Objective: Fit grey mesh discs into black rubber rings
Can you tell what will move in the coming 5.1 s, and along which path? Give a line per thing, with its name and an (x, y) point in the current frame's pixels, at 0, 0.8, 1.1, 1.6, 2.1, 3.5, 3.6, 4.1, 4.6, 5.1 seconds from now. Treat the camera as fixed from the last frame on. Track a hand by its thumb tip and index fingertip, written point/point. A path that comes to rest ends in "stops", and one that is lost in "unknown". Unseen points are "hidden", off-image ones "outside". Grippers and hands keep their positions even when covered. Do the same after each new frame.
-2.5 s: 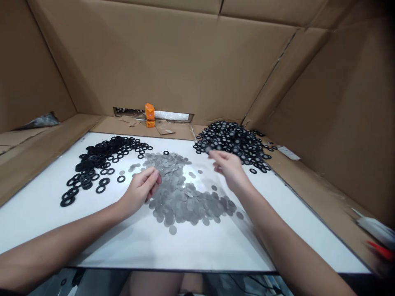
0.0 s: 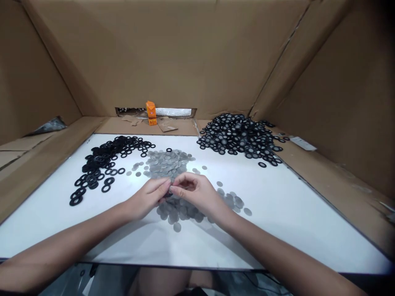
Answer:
black rubber ring: (169, 192) (174, 191) (174, 190) (174, 187) (173, 184) (177, 193) (178, 193) (177, 194) (177, 196) (171, 183)
left hand: (172, 179)/(163, 195) (172, 190)/(162, 202) (173, 191)/(165, 199) (172, 187)/(163, 197) (173, 186)/(166, 197) (176, 187)/(167, 196) (176, 188)/(167, 197) (177, 191)/(165, 200) (178, 190)/(166, 201) (167, 179)/(161, 192)
right hand: (169, 186)/(174, 187) (171, 194)/(175, 188) (174, 189)/(177, 186) (174, 182)/(175, 186) (173, 185)/(172, 184) (176, 189)/(178, 175) (176, 189)/(177, 175) (175, 191)/(175, 178) (177, 198)/(175, 183) (169, 182)/(170, 180)

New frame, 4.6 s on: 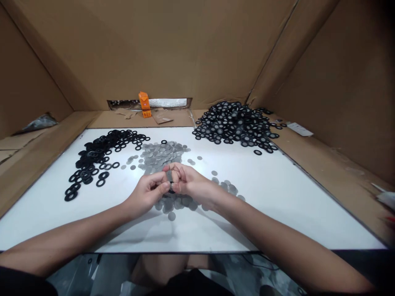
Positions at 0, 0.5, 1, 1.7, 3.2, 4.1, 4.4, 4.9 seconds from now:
black rubber ring: (171, 187) (165, 174) stops
left hand: (171, 180)/(161, 192) (161, 170)/(156, 184) (165, 172)/(157, 185) (163, 172)/(158, 184) (166, 172)/(155, 182) (162, 172)/(155, 180) (163, 171)/(154, 181) (161, 174)/(154, 186)
right hand: (171, 188)/(169, 174) (161, 173)/(163, 171) (166, 169)/(165, 179) (166, 173)/(168, 180) stops

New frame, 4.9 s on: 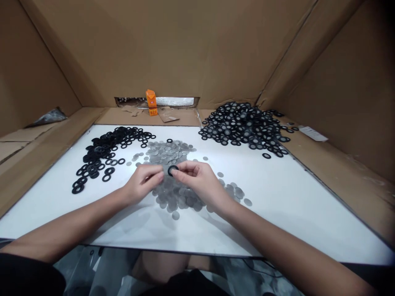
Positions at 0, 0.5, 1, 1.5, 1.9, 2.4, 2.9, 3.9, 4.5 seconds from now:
left hand: (167, 173)/(159, 184) (165, 170)/(157, 181) (170, 175)/(153, 180) (171, 174)/(159, 187) (168, 169)/(157, 180) (171, 170)/(158, 180) (166, 165)/(162, 178) (168, 169)/(168, 179) (149, 159)/(146, 164)
right hand: (170, 172)/(172, 174) (167, 174)/(168, 177) (168, 176)/(170, 178) (168, 172)/(169, 175) (169, 173)/(169, 176) (172, 172)/(173, 177) (174, 171)/(175, 177) (226, 128)/(223, 141) (195, 183)/(198, 176)

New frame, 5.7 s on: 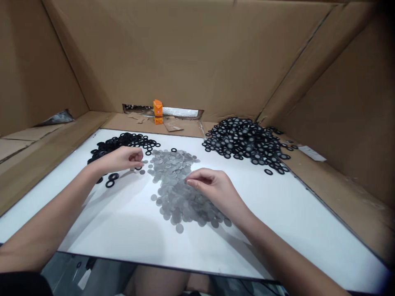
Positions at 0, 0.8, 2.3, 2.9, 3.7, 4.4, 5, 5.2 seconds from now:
black rubber ring: (139, 166) (179, 179) (181, 185) (180, 186) (181, 180) (180, 186) (181, 185) (179, 183)
grey mesh disc: (186, 180) (181, 177) (179, 182) (177, 186) (177, 185) (177, 185) (176, 186) (174, 183)
left hand: (146, 165)/(138, 163) (181, 181)/(179, 169) (184, 181)/(171, 190) (183, 182)/(170, 190) (178, 180)/(168, 192) (178, 180)/(168, 193) (175, 179)/(164, 195) (170, 178)/(161, 194)
right hand: (188, 180)/(186, 184) (180, 177)/(180, 170) (177, 180)/(180, 189) (177, 187)/(179, 193) (177, 180)/(177, 189) (179, 184)/(179, 188) (174, 187)/(178, 191) (174, 185)/(175, 184)

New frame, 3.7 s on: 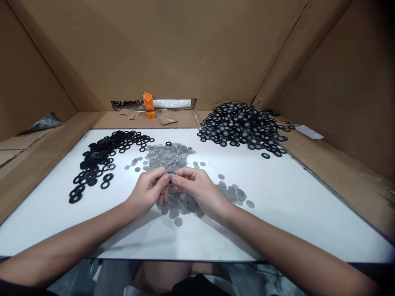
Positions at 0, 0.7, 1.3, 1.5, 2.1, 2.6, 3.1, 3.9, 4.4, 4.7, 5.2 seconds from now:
black rubber ring: (171, 175) (170, 181) (171, 179) (167, 176) (171, 177) (160, 195) (173, 178) (172, 184) (173, 181) (175, 177) (174, 184)
grey mesh disc: (171, 180) (170, 179) (171, 180) (167, 178) (164, 188) (161, 195) hidden hidden hidden (175, 177) (173, 177)
left hand: (171, 174)/(163, 188) (172, 174)/(163, 189) (169, 174)/(159, 191) (163, 173)/(156, 190) (169, 174)/(160, 185) (163, 162)/(153, 178) (169, 175)/(159, 186) (171, 179)/(161, 190) (170, 175)/(156, 190) (171, 180)/(160, 194) (173, 179)/(164, 189)
right hand: (169, 174)/(171, 183) (172, 178)/(173, 183) (167, 182)/(173, 185) (166, 181)/(168, 179) (169, 177)/(172, 184) (161, 188)/(168, 193) (170, 180)/(173, 181) (172, 185)/(174, 190) (168, 185)/(172, 187) (172, 176)/(175, 181) (173, 183)/(176, 188)

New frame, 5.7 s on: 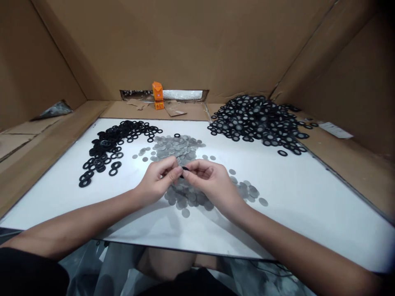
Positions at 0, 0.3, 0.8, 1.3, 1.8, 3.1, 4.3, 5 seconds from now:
black rubber ring: (184, 171) (181, 167) (182, 168) (184, 171) (183, 173) (193, 177) hidden hidden
grey mesh disc: (182, 168) (181, 168) (182, 169) (184, 172) hidden (193, 177) hidden hidden
left hand: (182, 166)/(172, 179) (179, 162)/(171, 176) (180, 165)/(175, 174) (184, 170)/(173, 177) (182, 173)/(172, 180) (170, 155)/(172, 168) (101, 161)/(97, 156) (136, 146)/(132, 152)
right hand: (181, 172)/(183, 171) (179, 171)/(182, 174) (183, 173)/(184, 175) (182, 171)/(184, 173) (182, 172)/(183, 173) (194, 172)/(193, 166) (193, 180)/(193, 176) (197, 169)/(191, 172)

